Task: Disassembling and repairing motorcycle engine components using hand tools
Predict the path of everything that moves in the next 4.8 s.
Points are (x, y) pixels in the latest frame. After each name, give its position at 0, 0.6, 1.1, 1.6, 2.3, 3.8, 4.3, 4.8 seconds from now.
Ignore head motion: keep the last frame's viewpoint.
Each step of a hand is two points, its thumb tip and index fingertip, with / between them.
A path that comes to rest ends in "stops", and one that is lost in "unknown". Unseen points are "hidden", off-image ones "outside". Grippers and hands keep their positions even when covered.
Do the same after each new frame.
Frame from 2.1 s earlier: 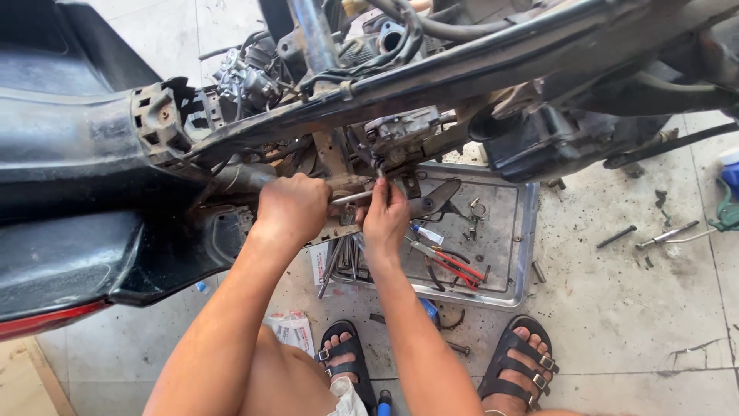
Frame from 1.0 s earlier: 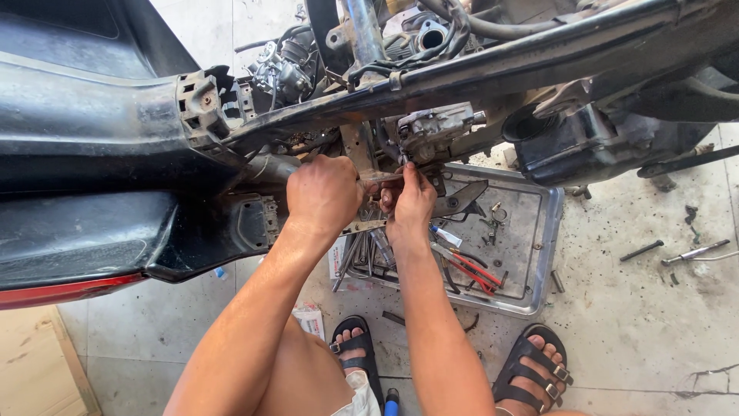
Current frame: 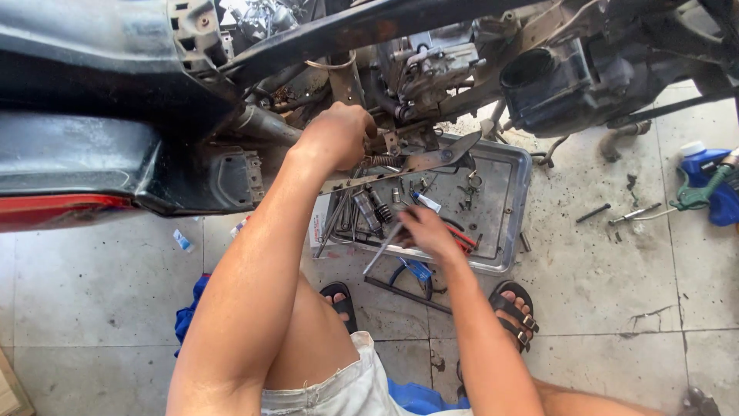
L-shaped steel socket wrench: (385, 245) (442, 227) (438, 230) (433, 232) (432, 225) hidden hidden hidden
left hand: (364, 145)/(370, 144) (358, 132)/(359, 118) (401, 129)/(386, 102) (396, 134)/(395, 114) (365, 143)/(374, 109) unknown
right hand: (402, 214)/(396, 216) (477, 222)/(475, 223) (470, 225)/(470, 225) (464, 224)/(463, 224) (489, 204)/(489, 201) (723, 171)/(722, 166) outside unknown

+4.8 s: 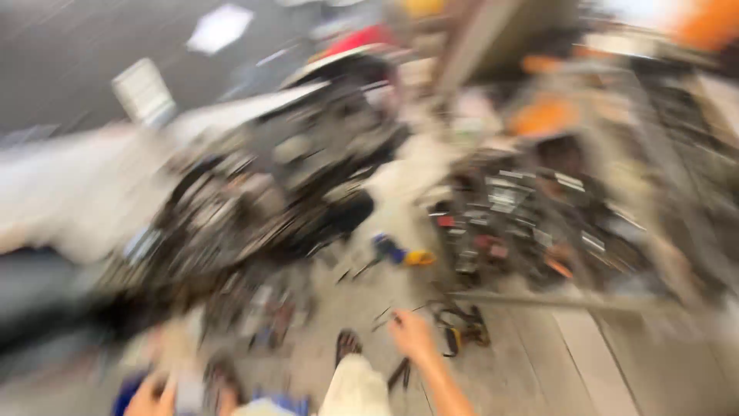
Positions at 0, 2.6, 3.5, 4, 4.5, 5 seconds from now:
left hand: (166, 395)/(154, 390) outside outside outside outside (48, 380)/(48, 371)
right hand: (392, 321)/(394, 309) (142, 378)/(156, 366) (130, 356)/(133, 349) (155, 358)/(157, 354) (196, 338)/(207, 349) (213, 316)/(220, 315)

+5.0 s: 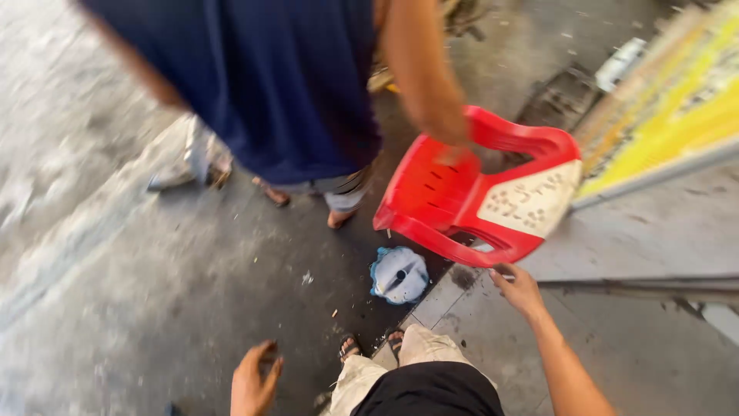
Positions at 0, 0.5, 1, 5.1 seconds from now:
long yellow-handled screwdriver: (496, 140) (496, 140) (496, 140) outside
left hand: (287, 363)/(278, 346) (505, 238)/(520, 195) (466, 186)/(457, 168) outside
right hand: (493, 273)/(494, 268) (509, 310)/(515, 301) (452, 262)/(461, 259) outside

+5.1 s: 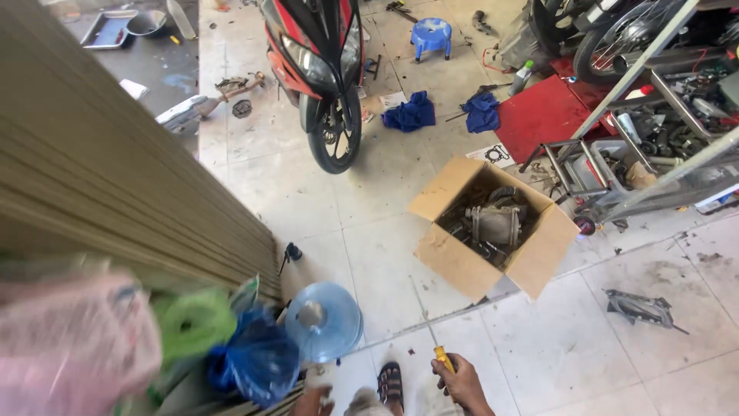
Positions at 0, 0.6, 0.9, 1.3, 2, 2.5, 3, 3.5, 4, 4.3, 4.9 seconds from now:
long yellow-handled screwdriver: (435, 342) (400, 315) (413, 243) (410, 107) (446, 11) (425, 20) (404, 96) (398, 77) (390, 56) (371, 65) (353, 123)
low blue plastic stool: (431, 36) (431, 36) (431, 36) (431, 36) (431, 36) (431, 36) (433, 100) (430, 114) (427, 128) stops
left hand: (333, 396)/(333, 380) (282, 280)/(287, 268) (275, 239)/(278, 232) (338, 151)/(345, 146) (394, 54)/(391, 57) (385, 49)/(382, 54) (426, 119)/(419, 121) unknown
right hand: (435, 364)/(441, 364) (393, 343)/(402, 345) (404, 263)/(415, 263) (409, 123)/(420, 120) (462, 14)/(462, 18) (440, 14)/(438, 21) (419, 86)/(414, 88) unknown

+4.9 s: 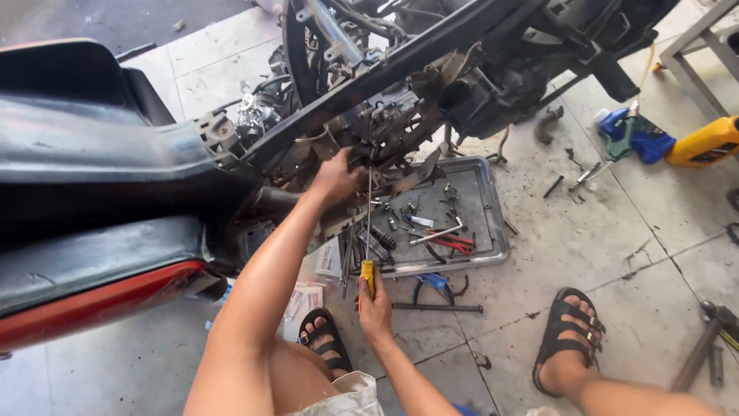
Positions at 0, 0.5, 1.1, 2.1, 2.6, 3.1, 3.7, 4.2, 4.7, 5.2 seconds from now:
long yellow-handled screwdriver: (368, 245) (357, 248) (358, 248) (359, 242) (357, 245) (350, 237) stops
left hand: (362, 170)/(351, 153) (369, 176)/(361, 154) (369, 163)/(366, 153) (370, 161)/(362, 156) (371, 161)/(363, 158) (358, 151)/(349, 150) (350, 156)/(344, 155) (357, 155)/(357, 153) stops
right hand: (364, 280)/(370, 266) (355, 281)/(358, 268) (355, 279)/(359, 265) (354, 275)/(363, 259) (357, 275)/(357, 265) (351, 268)/(352, 266) (362, 270)/(345, 273) (356, 267)/(340, 271) (347, 267)/(344, 272) (356, 269)/(338, 277)

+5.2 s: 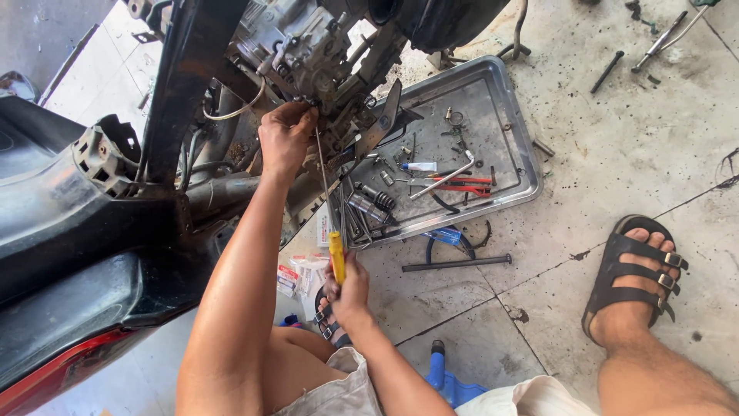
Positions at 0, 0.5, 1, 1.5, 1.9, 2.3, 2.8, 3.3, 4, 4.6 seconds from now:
left hand: (314, 111)/(310, 108) (317, 116)/(315, 109) (318, 112)/(317, 104) (318, 114)/(315, 104) (316, 116)/(313, 103) (314, 118)/(310, 105) (313, 121)/(311, 108) (312, 120)/(307, 107) (304, 121)/(304, 102) (310, 127)/(308, 106)
right hand: (349, 247)/(330, 259) (348, 247)/(329, 262) (339, 249)/(333, 258) (330, 251)/(331, 252) (327, 249)/(329, 246) (327, 251)/(312, 255) (326, 255)/(321, 253) (334, 250)/(323, 256) (324, 260)/(324, 257) (332, 252)/(311, 263)

